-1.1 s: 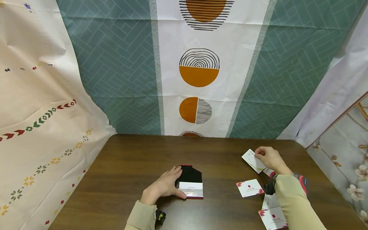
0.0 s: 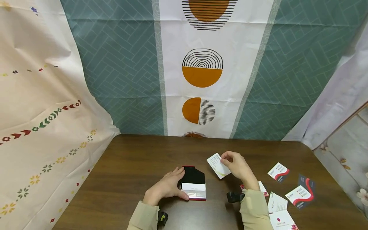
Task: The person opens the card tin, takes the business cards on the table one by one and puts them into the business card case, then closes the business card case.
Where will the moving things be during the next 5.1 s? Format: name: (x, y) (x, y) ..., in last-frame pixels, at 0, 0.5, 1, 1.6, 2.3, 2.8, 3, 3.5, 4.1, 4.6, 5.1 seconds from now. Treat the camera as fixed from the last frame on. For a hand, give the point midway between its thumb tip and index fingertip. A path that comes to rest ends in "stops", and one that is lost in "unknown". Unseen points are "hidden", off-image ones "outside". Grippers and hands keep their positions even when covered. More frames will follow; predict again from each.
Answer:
white business card with gold accent: (219, 165) (203, 171) (196, 177) (193, 183) (193, 186) stops
right hand: (219, 160) (203, 166) (194, 171) (191, 177) (190, 183) (189, 185) (189, 185) (189, 185) (189, 179) (204, 175) (232, 187)

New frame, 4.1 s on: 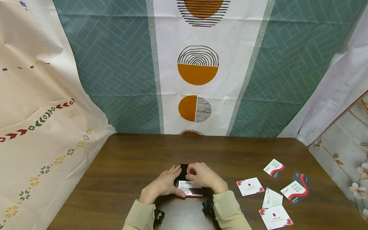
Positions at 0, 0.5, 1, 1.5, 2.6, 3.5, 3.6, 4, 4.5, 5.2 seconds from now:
pink floral business card: (250, 187) (250, 187) (250, 187) (251, 187) (244, 190) (204, 169) (201, 170) (195, 169) (192, 175) (190, 182)
right hand: (186, 178) (201, 173) (229, 184) (247, 189) (238, 186) (204, 166) (201, 167) (195, 165) (192, 170) (187, 175)

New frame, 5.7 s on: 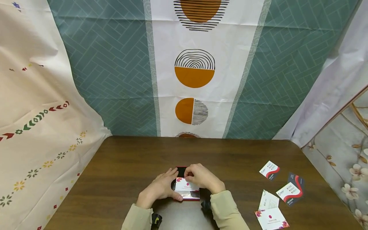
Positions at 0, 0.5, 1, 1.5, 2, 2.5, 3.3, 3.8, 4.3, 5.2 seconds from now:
pink floral business card: (271, 219) (271, 219) (271, 219) (271, 219) (271, 219) (271, 219) (271, 219) (271, 217) (264, 215) (228, 188)
right hand: (184, 180) (184, 185) (184, 186) (194, 174) (233, 167) (257, 177) (275, 215) (275, 218) (269, 211) (233, 185)

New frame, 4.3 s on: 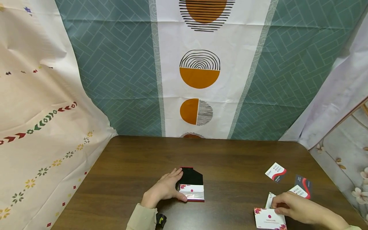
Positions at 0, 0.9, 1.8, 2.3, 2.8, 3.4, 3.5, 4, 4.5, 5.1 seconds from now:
pink floral business card: (270, 219) (233, 190) (204, 176) (193, 177) (192, 181) (192, 183) (192, 184) (192, 185) (192, 187) (191, 190)
right hand: (275, 214) (239, 186) (210, 173) (197, 174) (196, 176) (196, 179) (196, 180) (196, 182) (195, 184) (195, 188)

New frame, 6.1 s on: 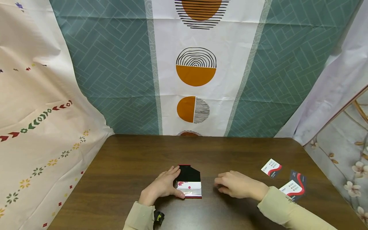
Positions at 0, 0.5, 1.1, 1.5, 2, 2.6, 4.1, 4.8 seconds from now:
business card with red and navy wave: (271, 169) (271, 169) (271, 169) (272, 168) (273, 169) (275, 165) (212, 163) (193, 168)
right hand: (218, 190) (254, 175) (273, 167) (275, 165) (274, 171) (271, 161) (209, 160) (189, 166)

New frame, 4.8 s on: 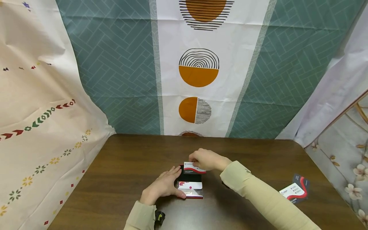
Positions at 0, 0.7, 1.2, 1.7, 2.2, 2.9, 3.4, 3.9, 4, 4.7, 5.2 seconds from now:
business card with red and navy wave: (195, 168) (190, 175) (190, 176) (190, 181) (190, 185) stops
right hand: (190, 167) (186, 172) (185, 173) (186, 179) (187, 185) (187, 187) (187, 187) (204, 178) (209, 177) (250, 186) (264, 195)

